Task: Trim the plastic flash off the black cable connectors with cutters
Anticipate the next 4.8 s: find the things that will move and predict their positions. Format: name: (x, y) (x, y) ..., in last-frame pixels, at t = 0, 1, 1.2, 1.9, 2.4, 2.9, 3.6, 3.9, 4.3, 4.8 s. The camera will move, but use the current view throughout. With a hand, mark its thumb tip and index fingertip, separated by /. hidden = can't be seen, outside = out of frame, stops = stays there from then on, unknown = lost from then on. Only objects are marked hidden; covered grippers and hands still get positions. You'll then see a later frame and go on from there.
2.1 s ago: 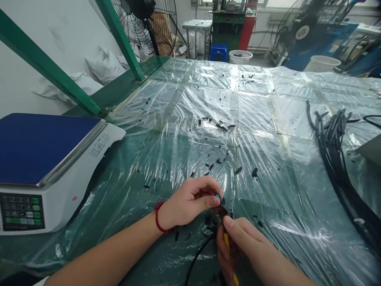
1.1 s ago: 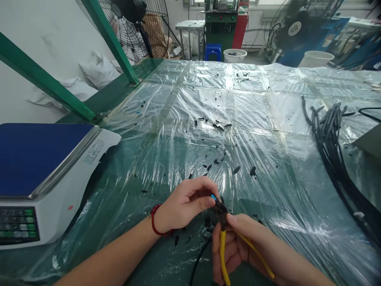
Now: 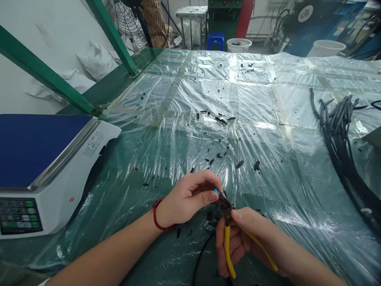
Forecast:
yellow-handled cutters: (229, 223) (236, 230) (236, 232) (237, 237) (239, 235) (240, 231) (236, 244) (238, 243) (236, 241) (238, 235)
black cable with connectors: (210, 237) (210, 238) (209, 238) (210, 241) (213, 241) (217, 238) (216, 244) (215, 242) stops
left hand: (220, 195)/(222, 193) (221, 199)/(218, 195) (222, 201)/(219, 197) (217, 209)/(204, 215) (219, 212)/(199, 218) (218, 204)/(209, 213) (218, 205)/(214, 213) (219, 208)/(215, 212) (218, 204)/(221, 210) (221, 206)/(218, 212)
right hand: (231, 208)/(219, 247) (225, 236)/(233, 268) (214, 241)/(227, 255) (218, 246)/(237, 258) (219, 228)/(233, 251) (223, 233)/(237, 252) (227, 229)/(238, 268) (226, 230)/(245, 276) (224, 231)/(234, 269) (226, 231)/(242, 268)

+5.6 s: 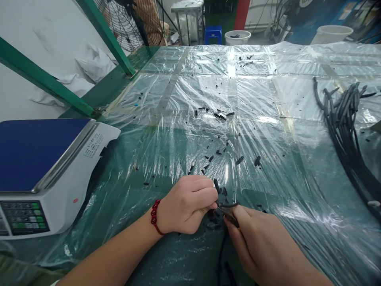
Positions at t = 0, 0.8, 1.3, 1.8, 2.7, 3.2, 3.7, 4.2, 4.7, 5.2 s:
yellow-handled cutters: (235, 222) (234, 238) (238, 234) (235, 220) (236, 233) (235, 228) (236, 231) (236, 223) (237, 219) (236, 229)
black cable with connectors: (224, 239) (217, 243) (217, 240) (224, 237) (222, 244) (221, 246) (221, 244) (222, 243) (229, 242) (225, 251)
left hand: (215, 199)/(205, 212) (219, 205)/(213, 210) (218, 201)/(211, 211) (218, 198)/(206, 210) (218, 201)/(218, 202) (218, 199)/(218, 201) (219, 202)/(217, 205) (218, 202)/(212, 208) (218, 204)/(212, 206) (215, 197)/(216, 202)
right hand: (228, 222)/(232, 236) (227, 228)/(232, 267) (228, 225)/(243, 263) (228, 220)/(232, 235) (228, 224)/(235, 259) (228, 223)/(231, 256) (229, 220)/(236, 258) (227, 224)/(234, 249) (228, 220)/(233, 236) (229, 223)/(233, 257)

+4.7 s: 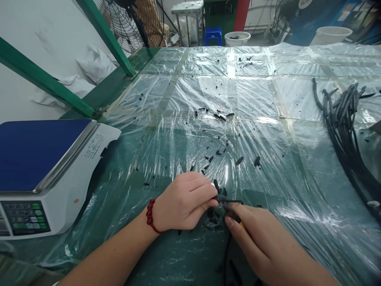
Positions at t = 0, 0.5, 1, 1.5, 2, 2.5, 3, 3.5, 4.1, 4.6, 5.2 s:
yellow-handled cutters: (237, 219) (236, 228) (234, 229) (234, 232) (239, 230) (237, 228) (236, 232) (239, 239) (238, 236) (237, 234) (236, 227)
black cable with connectors: (229, 241) (225, 251) (223, 249) (221, 250) (223, 249) (225, 246) (222, 249) (223, 254) (224, 253) (215, 263) (223, 260)
left hand: (218, 204)/(211, 206) (215, 197)/(215, 202) (213, 198)/(212, 205) (215, 203)/(212, 208) (216, 206)/(212, 211) (215, 204)/(207, 214) (216, 205)/(211, 211) (215, 207)/(213, 214) (220, 205)/(218, 210) (217, 202)/(214, 211) (217, 205)/(214, 201)
right hand: (228, 220)/(233, 236) (229, 223)/(233, 256) (228, 224)/(235, 260) (227, 225)/(234, 261) (229, 230)/(242, 260) (228, 228)/(235, 251) (225, 230)/(235, 264) (233, 235)/(239, 270) (230, 234)/(247, 277) (216, 246)/(239, 264) (223, 247)/(230, 256)

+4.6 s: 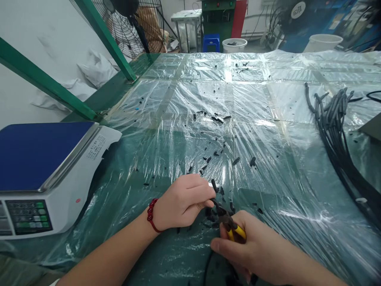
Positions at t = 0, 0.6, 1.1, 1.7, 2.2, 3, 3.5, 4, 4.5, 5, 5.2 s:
yellow-handled cutters: (233, 230) (231, 222) (228, 217) (232, 218) (232, 223) (234, 230) (233, 226) (239, 243) (241, 233) (241, 218) (240, 217)
black cable with connectors: (211, 253) (219, 252) (217, 244) (218, 250) (217, 250) (209, 256) (215, 250) (212, 227) (203, 224) (195, 225) (195, 225)
left hand: (214, 198)/(211, 207) (214, 201)/(211, 198) (212, 200)/(215, 197) (214, 200)/(215, 197) (213, 202)/(215, 202) (213, 204)/(206, 207) (215, 205)/(223, 199) (197, 179)/(205, 186) (210, 191)/(217, 178) (218, 200)/(222, 191) (219, 201)/(221, 194)
right hand: (213, 241)/(235, 258) (219, 240)/(226, 249) (217, 227)/(220, 237) (220, 231)/(223, 241) (220, 240)/(227, 249) (212, 245)/(230, 254) (218, 245)/(238, 272) (238, 273)/(223, 272) (243, 254)/(230, 258) (238, 239)/(232, 243) (238, 237)/(233, 244)

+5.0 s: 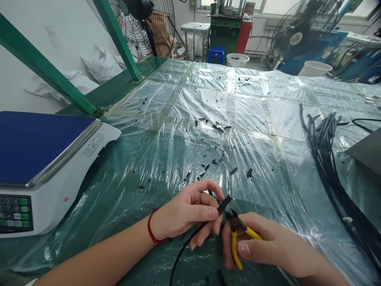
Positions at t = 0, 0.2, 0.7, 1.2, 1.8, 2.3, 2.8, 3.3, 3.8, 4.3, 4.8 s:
yellow-handled cutters: (239, 230) (239, 229) (237, 229) (236, 223) (237, 225) (236, 226) (230, 225) (229, 223) (237, 216) (233, 226) (229, 231)
black cable with connectors: (193, 234) (194, 234) (184, 234) (178, 242) (175, 244) (176, 245) (178, 241) (176, 245) (180, 236) (177, 241) (176, 241)
left hand: (219, 210)/(222, 201) (220, 211)/(221, 204) (221, 208)/(216, 205) (217, 205)/(216, 205) (213, 207)/(215, 210) (209, 207)/(214, 211) (215, 203)/(217, 204) (217, 206)/(217, 208) (220, 197)/(220, 198) (216, 200)/(215, 208) (213, 203)/(210, 215)
right hand: (236, 251)/(229, 256) (237, 250)/(230, 256) (231, 244)/(228, 250) (218, 219)/(231, 243) (221, 225)/(235, 246) (217, 224)/(237, 247) (214, 223)/(221, 244) (219, 217)/(222, 242) (222, 211)/(228, 238) (222, 228)/(223, 243) (227, 219)/(225, 253)

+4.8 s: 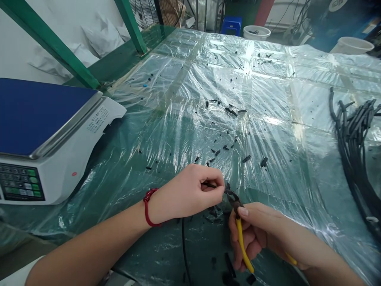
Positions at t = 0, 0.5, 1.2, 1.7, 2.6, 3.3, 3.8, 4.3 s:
yellow-handled cutters: (240, 218) (239, 217) (243, 221) (246, 227) (252, 229) (246, 232) stops
black cable with connectors: (183, 223) (189, 223) (192, 218) (190, 221) (198, 218) (201, 216) (198, 218) (197, 220)
left hand: (223, 189)/(220, 201) (224, 189)/(226, 195) (224, 189)/(226, 194) (227, 195)/(224, 204) (223, 193)/(225, 201) (224, 194)/(226, 202) (225, 197)/(220, 204) (224, 198)/(220, 206)
right hand: (238, 206)/(235, 239) (236, 203)/(231, 231) (239, 201)/(239, 244) (242, 210)/(239, 253) (242, 205)/(257, 260) (244, 211)/(242, 256) (243, 216)/(238, 252) (243, 219)/(240, 255)

